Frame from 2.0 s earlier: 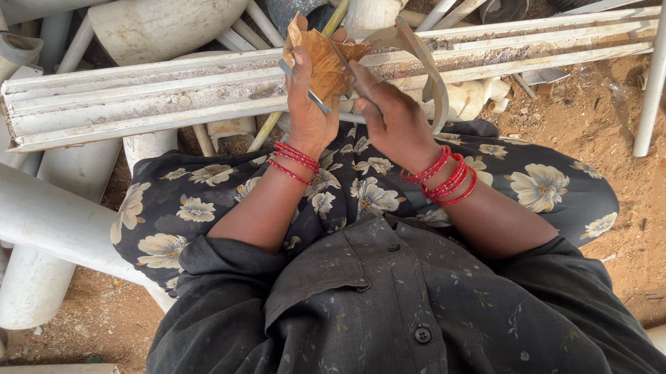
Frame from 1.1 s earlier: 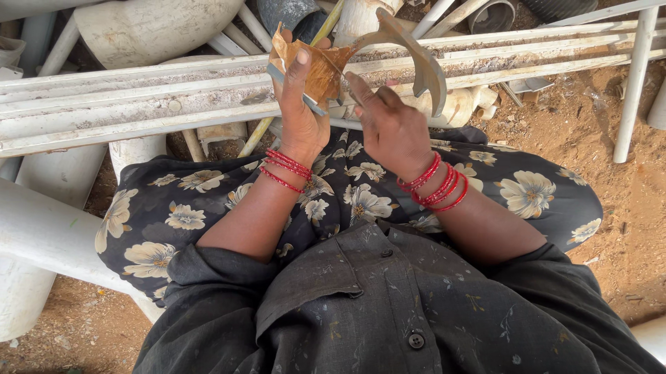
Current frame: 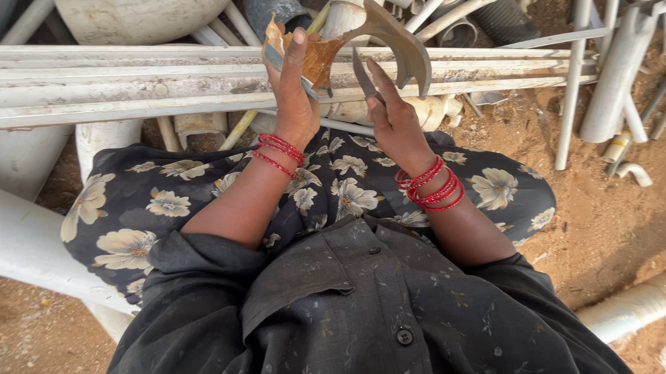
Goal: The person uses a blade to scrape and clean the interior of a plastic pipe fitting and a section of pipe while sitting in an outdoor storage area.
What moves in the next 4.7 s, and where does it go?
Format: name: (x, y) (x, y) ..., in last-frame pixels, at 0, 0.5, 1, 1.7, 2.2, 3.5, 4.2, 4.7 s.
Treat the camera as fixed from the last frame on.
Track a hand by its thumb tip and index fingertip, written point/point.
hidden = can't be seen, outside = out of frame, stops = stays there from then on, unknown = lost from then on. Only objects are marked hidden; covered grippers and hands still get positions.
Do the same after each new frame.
broken grey pipe fragment with brown interior: (325, 52) (312, 53) (324, 56) (333, 62) (340, 64) (322, 55) (313, 34) (315, 38)
small metal knife: (366, 81) (354, 73) (347, 73) (353, 73) (354, 72) hidden (302, 67) (314, 46)
left hand: (298, 46)/(284, 25) (282, 47)/(264, 29) (302, 56)/(280, 31) (315, 55)/(293, 28) (318, 53)/(296, 29) (305, 48)/(282, 6) (290, 45)/outside (272, 44)/(281, 5)
right hand: (370, 102)/(372, 63) (360, 99)/(356, 62) (348, 92)/(352, 50) (354, 84)/(356, 66) (354, 87)/(358, 72) (329, 80)/(327, 65) (316, 86)/(318, 63) (324, 69)/(328, 48)

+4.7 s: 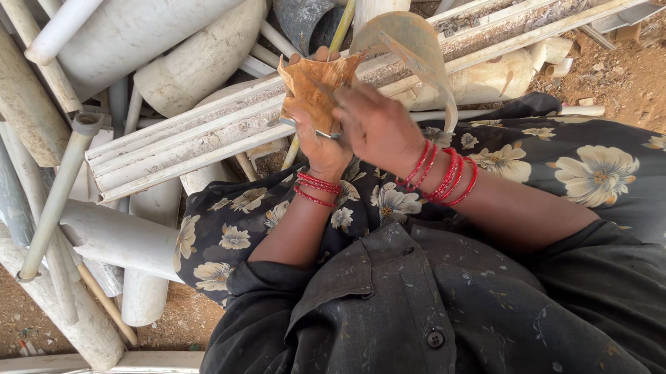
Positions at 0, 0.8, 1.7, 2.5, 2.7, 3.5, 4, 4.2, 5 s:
small metal knife: (329, 93) (338, 61) (316, 103) (332, 94) (330, 65) (322, 100) (332, 83) (340, 69) (319, 107)
left hand: (289, 111)/(301, 60) (299, 98)/(289, 59) (281, 101)/(290, 59) (291, 99)/(295, 57) (295, 95)/(295, 56) (286, 93)/(295, 54) (295, 91)/(295, 53) (293, 90)/(295, 55) (268, 89)/(285, 57)
right hand: (344, 110)/(343, 88) (350, 116)/(344, 69) (332, 118)/(322, 91) (341, 107)/(333, 76) (349, 99)/(342, 67) (345, 118)/(332, 89) (349, 103)/(340, 75) (353, 99)/(343, 76) (334, 121)/(322, 98)

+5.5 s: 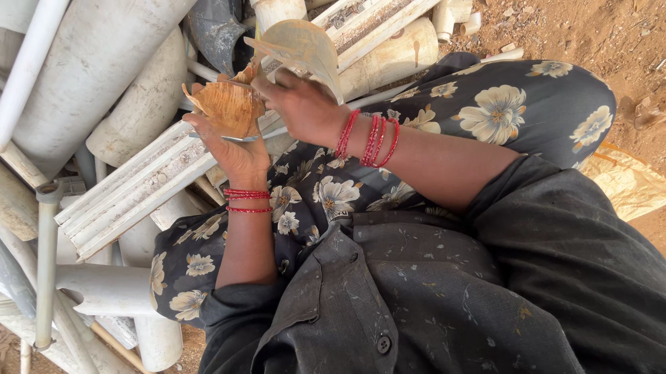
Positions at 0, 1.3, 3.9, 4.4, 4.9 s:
broken grey pipe fragment with brown interior: (241, 97) (174, 117) hidden hidden hidden
small metal knife: (250, 88) outside hidden hidden hidden
left hand: (187, 121)/(198, 84) (216, 123)/(138, 120) (251, 83)/(222, 57) stops
right hand: (275, 110)/(252, 79) outside unknown

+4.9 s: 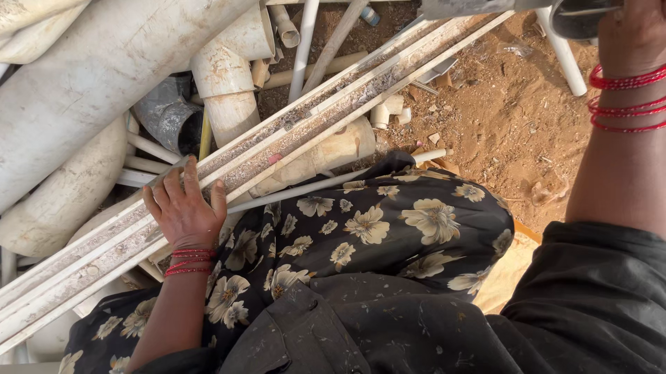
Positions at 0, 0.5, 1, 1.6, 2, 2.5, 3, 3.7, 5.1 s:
small metal knife: hidden (358, 153) (318, 141) (287, 132) (287, 127) (301, 123) (275, 137) (251, 134) (281, 133)
grey elbow pipe fitting with a hole: (510, 5) (285, 118) (169, 154) (185, 171) (199, 172) (206, 171) (203, 174) (151, 174) (217, 194)
left hand: (219, 183)/(190, 160) (244, 156)/(218, 97) (186, 155)/(126, 140) (146, 248)/(148, 188) (179, 225)/(179, 184) (182, 203)/(191, 178) (170, 202)/(204, 184) (163, 211)/(169, 174) (201, 268)/(142, 198)
right hand: (611, 24)/(614, 4) (345, 86)/(346, 101) (293, 79)/(299, 85) (261, 147)/(262, 137) (262, 142)/(247, 111) (274, 105)/(295, 77) (248, 141)/(258, 140) (247, 154)/(245, 122) (263, 148)/(263, 139)

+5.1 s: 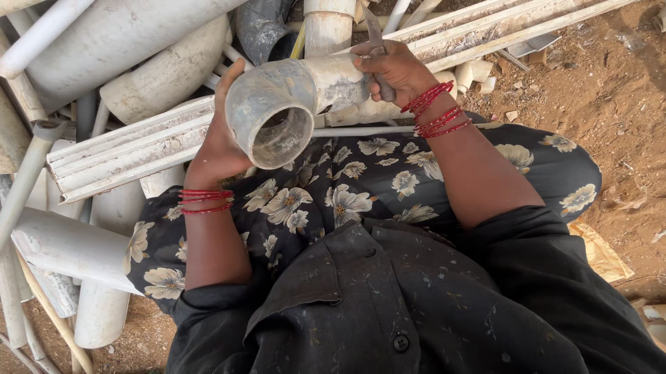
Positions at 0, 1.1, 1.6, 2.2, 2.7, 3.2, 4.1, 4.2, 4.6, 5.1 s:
small metal knife: (378, 50) (371, 49) (365, 69) (366, 58) (340, 72) (327, 99) (321, 99) (342, 79) (375, 59) (416, 53)
grey elbow pipe fitting with a hole: (302, 91) (289, 88) (284, 91) (275, 85) (289, 90) (311, 88) (293, 95) (285, 97) (281, 90) (316, 64)
left hand: (274, 158)/(238, 68) (277, 118)/(213, 60) (283, 123)/(168, 64) (281, 118)/(258, 87) (288, 146)/(228, 78) (319, 137)/(255, 62) (295, 150)/(237, 75) (273, 155)/(225, 89) (272, 151)/(227, 104) (298, 153)/(297, 110)
right hand: (356, 61)/(355, 54) (358, 54)/(361, 58) (345, 75)/(351, 87) (351, 64)/(370, 57) (346, 98)/(340, 65) (348, 119)/(335, 92) (340, 121)/(330, 98) (354, 96)/(347, 75) (357, 66)/(365, 68) (399, 43)/(405, 49)

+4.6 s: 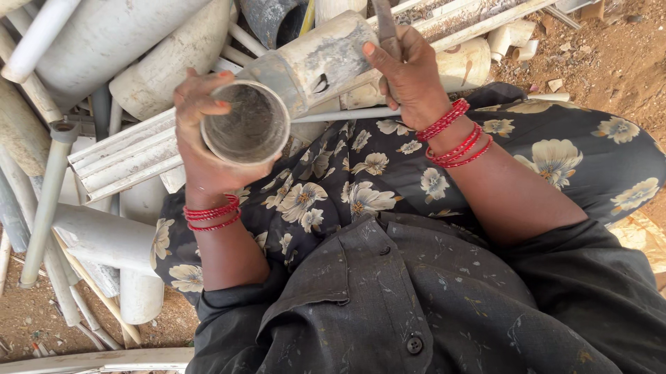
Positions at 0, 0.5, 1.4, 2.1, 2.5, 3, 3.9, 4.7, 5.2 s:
small metal knife: (388, 35) (436, 24) (317, 73) (383, 9) (362, 25) (333, 48) (359, 30) (324, 67) (360, 30)
grey elbow pipe fitting with a hole: (286, 81) (323, 47) (316, 75) (319, 73) (315, 78) (314, 79) (308, 89) stops
left hand: (280, 148)/(228, 105) (310, 145)/(305, 101) (325, 110)/(284, 45) (313, 115)/(289, 47) (311, 113)/(285, 50) (308, 108)/(282, 46) (304, 127)/(282, 60) stops
right hand: (368, 46)/(378, 45) (415, 14)/(423, 19) (342, 85)/(325, 55) (395, 30)/outside (363, 60)/(350, 20) (350, 72)/(339, 33) (367, 65)/(359, 24) (344, 89)/(334, 55) (365, 57)/(351, 17)

